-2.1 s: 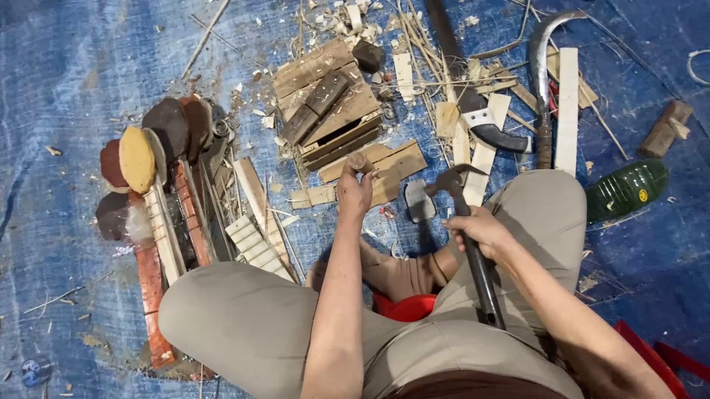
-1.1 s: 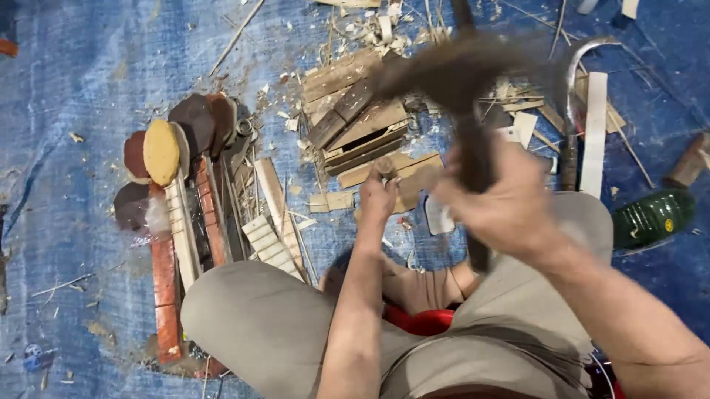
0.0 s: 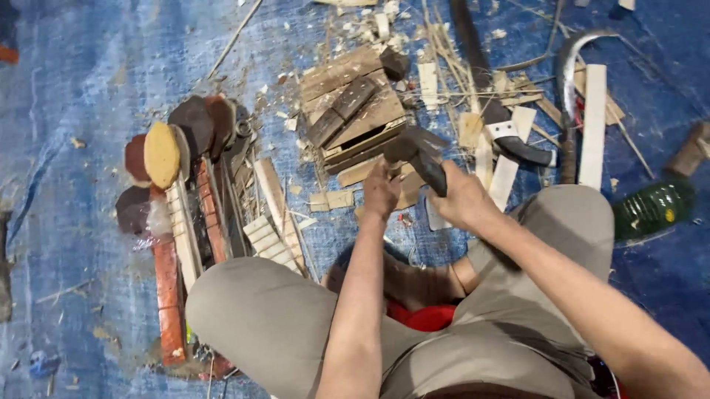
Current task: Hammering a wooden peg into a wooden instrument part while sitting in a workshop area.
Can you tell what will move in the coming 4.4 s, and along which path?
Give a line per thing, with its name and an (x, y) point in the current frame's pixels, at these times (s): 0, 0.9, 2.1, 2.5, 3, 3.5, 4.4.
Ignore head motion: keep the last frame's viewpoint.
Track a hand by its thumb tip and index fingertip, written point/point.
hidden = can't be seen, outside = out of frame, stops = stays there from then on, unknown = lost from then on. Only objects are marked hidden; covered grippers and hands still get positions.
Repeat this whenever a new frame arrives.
claw hammer with dark handle: (437, 181) (497, 252) (494, 249) (561, 120) (455, 147) (439, 179) (501, 259)
peg-like wooden-handled chisel: (390, 170) (371, 173) (378, 165) (388, 162) (388, 165) (390, 164) (375, 172)
left hand: (406, 176)/(399, 166) (385, 179)/(376, 163) (393, 174)/(386, 164) (396, 168)/(388, 160) (396, 167)/(388, 158) (397, 167)/(390, 159) (389, 178)/(376, 163)
right hand: (428, 195)/(439, 181) (474, 239)/(479, 238) (471, 243)/(477, 242) (465, 158)/(492, 142) (439, 161)/(448, 147) (431, 186)/(441, 174) (477, 244)/(483, 246)

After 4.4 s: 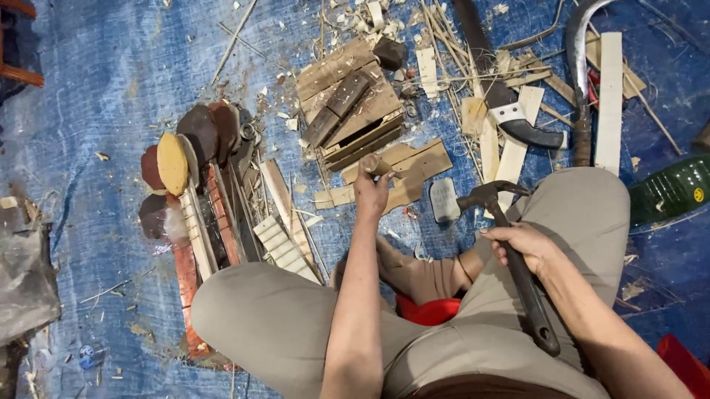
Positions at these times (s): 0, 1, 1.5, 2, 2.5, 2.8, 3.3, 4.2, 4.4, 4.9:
claw hammer with dark handle: (510, 249) (510, 252) (495, 240) (539, 155) (537, 105) (433, 170) (511, 236) (509, 244) stops
peg-like wooden-handled chisel: (375, 167) (375, 164) (381, 160) (388, 156) (387, 155) (393, 158) (374, 158) (381, 166) (381, 167) (388, 167)
left hand: (389, 173)/(376, 158) (390, 172)/(378, 160) (393, 170)/(386, 160) (395, 169)/(391, 152) (394, 166)/(388, 152) (400, 165)/(393, 148) (389, 171)/(382, 161) (396, 179)/(387, 163) (397, 180)/(388, 164) (403, 180)/(391, 166)
right hand: (484, 235)/(491, 236) (482, 238)/(489, 238) (469, 236)/(478, 233) (512, 163)/(485, 138) (441, 136)/(471, 120) (423, 179)/(439, 177) (482, 231)/(488, 229) stops

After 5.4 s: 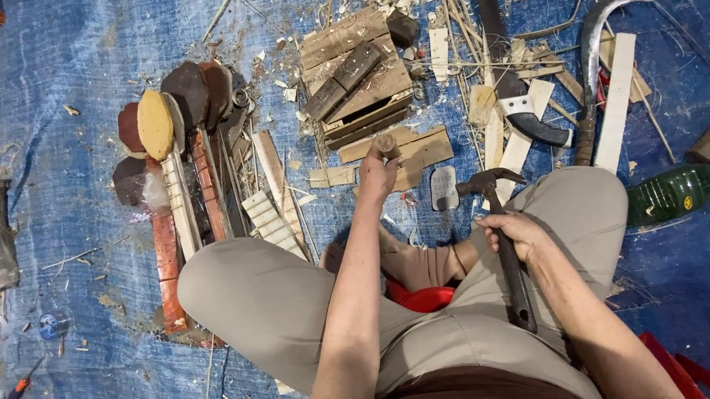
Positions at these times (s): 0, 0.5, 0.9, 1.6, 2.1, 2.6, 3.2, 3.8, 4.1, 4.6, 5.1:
claw hammer with dark handle: (504, 237) (505, 169) (451, 164) (504, 235) (495, 236) (495, 236) (496, 236) (493, 232) (488, 172) (444, 167) (573, 149)
left hand: (398, 163)/(390, 152) (400, 162)/(393, 154) (409, 162)/(403, 157) (394, 162)/(389, 153) (397, 169)/(388, 157) (400, 169)/(392, 160) (397, 168)/(388, 158) (399, 164)/(393, 156) (400, 165)/(393, 156) (407, 165)/(395, 157) (409, 165)/(401, 163)
right hand: (478, 225)/(485, 225) (473, 185)/(487, 177) (443, 174)/(455, 167) (480, 218)/(487, 224) (471, 220)/(477, 220) (471, 220)/(476, 220) (472, 220)/(477, 221) (469, 221)/(475, 221) (455, 187)/(469, 180) (436, 183)/(447, 171) (465, 181)/(476, 170)

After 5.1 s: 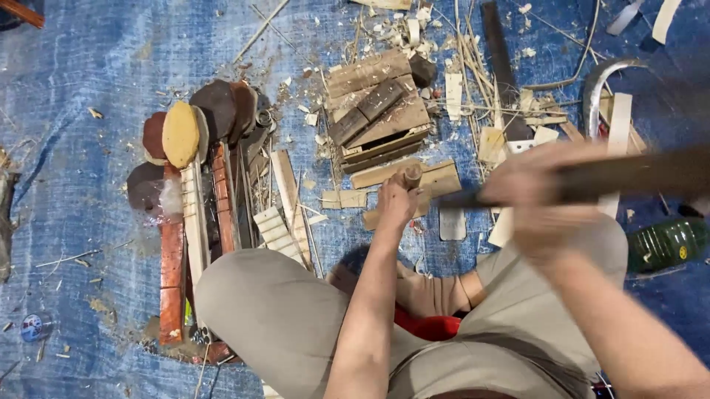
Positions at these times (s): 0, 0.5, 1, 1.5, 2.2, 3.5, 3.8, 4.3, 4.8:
claw hammer with dark handle: (582, 183) (510, 258) (506, 268) (503, 269) (497, 254) (456, 194) (507, 244) (502, 266) (501, 264)
peg-like wooden-handled chisel: (410, 177) (391, 176) (384, 178) (386, 181) (400, 175) (406, 175) (387, 167) (383, 171) (384, 172)
left hand: (422, 189)/(414, 186) (407, 190)/(396, 179) (401, 185)/(392, 172) (406, 188)/(396, 178) (409, 187)/(405, 180) (416, 181)/(409, 174) (403, 175)/(389, 163) stops
right hand: (480, 205)/(489, 196) (483, 243)/(489, 243) (484, 253)/(488, 254) (480, 253)/(484, 253) (473, 252)/(481, 248) (452, 212)/(463, 194) (478, 238)/(486, 237) (478, 250)/(483, 252) (477, 250)/(483, 251)

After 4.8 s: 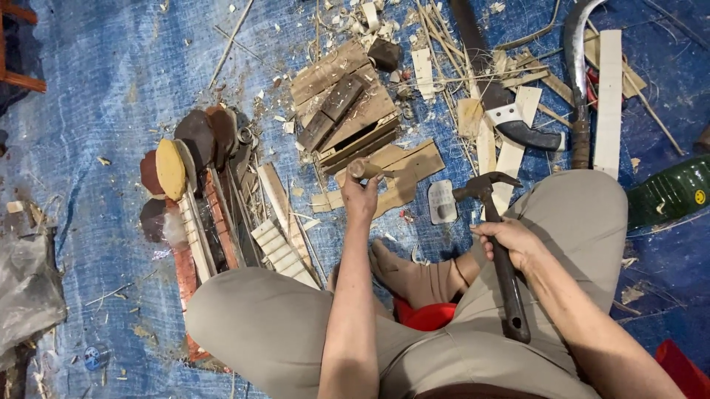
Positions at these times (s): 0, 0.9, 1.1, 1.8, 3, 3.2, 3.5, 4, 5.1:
claw hammer with dark handle: (499, 243) (486, 161) (418, 175) (422, 173) (493, 244) (494, 244) (493, 242) (529, 116) (415, 167)
peg-like wooden-handled chisel: (363, 170) (376, 158) (379, 160) (381, 160) (362, 174) (362, 174) (366, 171) (371, 160) (380, 154)
left hand: (380, 172)/(365, 159) (385, 169)/(376, 150) (387, 167)/(384, 156) (394, 167)/(387, 158) (380, 178)/(368, 163) (382, 177)/(368, 163) (383, 175)/(373, 163) (383, 169)/(377, 160) (386, 165)/(380, 159)
right hand: (472, 231)/(479, 232) (422, 136)/(437, 143) (413, 191)/(422, 171) (417, 187)/(425, 174) (468, 232)/(472, 232) (468, 232)/(472, 232) (468, 232)/(472, 232) (433, 151)/(460, 117) (406, 182)/(414, 166)

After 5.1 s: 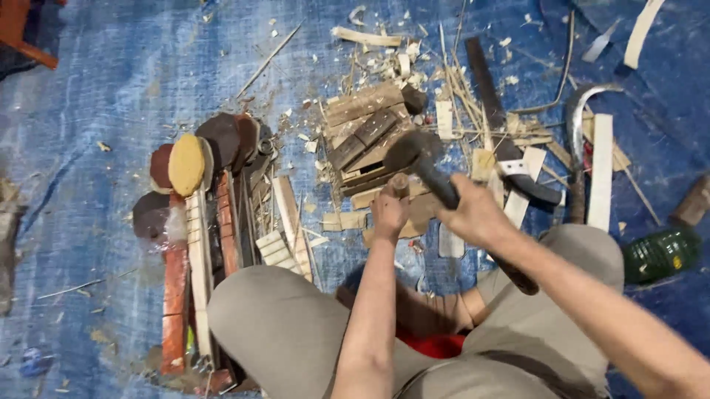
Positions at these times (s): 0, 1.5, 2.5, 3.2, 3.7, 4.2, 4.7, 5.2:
claw hammer with dark handle: (449, 196) (502, 285) (486, 259) (461, 205) (465, 198) (506, 273) (503, 285) (503, 287)
peg-like wooden-handled chisel: (399, 185) (382, 204) (395, 199) (407, 187) (407, 194) (383, 192) (387, 202) (385, 202)
left hand: (404, 195)/(398, 190) (402, 213)/(388, 202) (411, 208)/(400, 197) (417, 201)/(408, 191) (415, 206)/(406, 199) (404, 205)/(389, 196) (400, 211)/(390, 197) (400, 212)/(390, 196)
right hand: (440, 209)/(447, 195) (479, 274)/(485, 276) (466, 265)/(475, 263) (445, 230)/(452, 215) (451, 226)/(459, 215) (481, 270)/(487, 266) (481, 278)/(486, 278) (481, 278)/(486, 279)

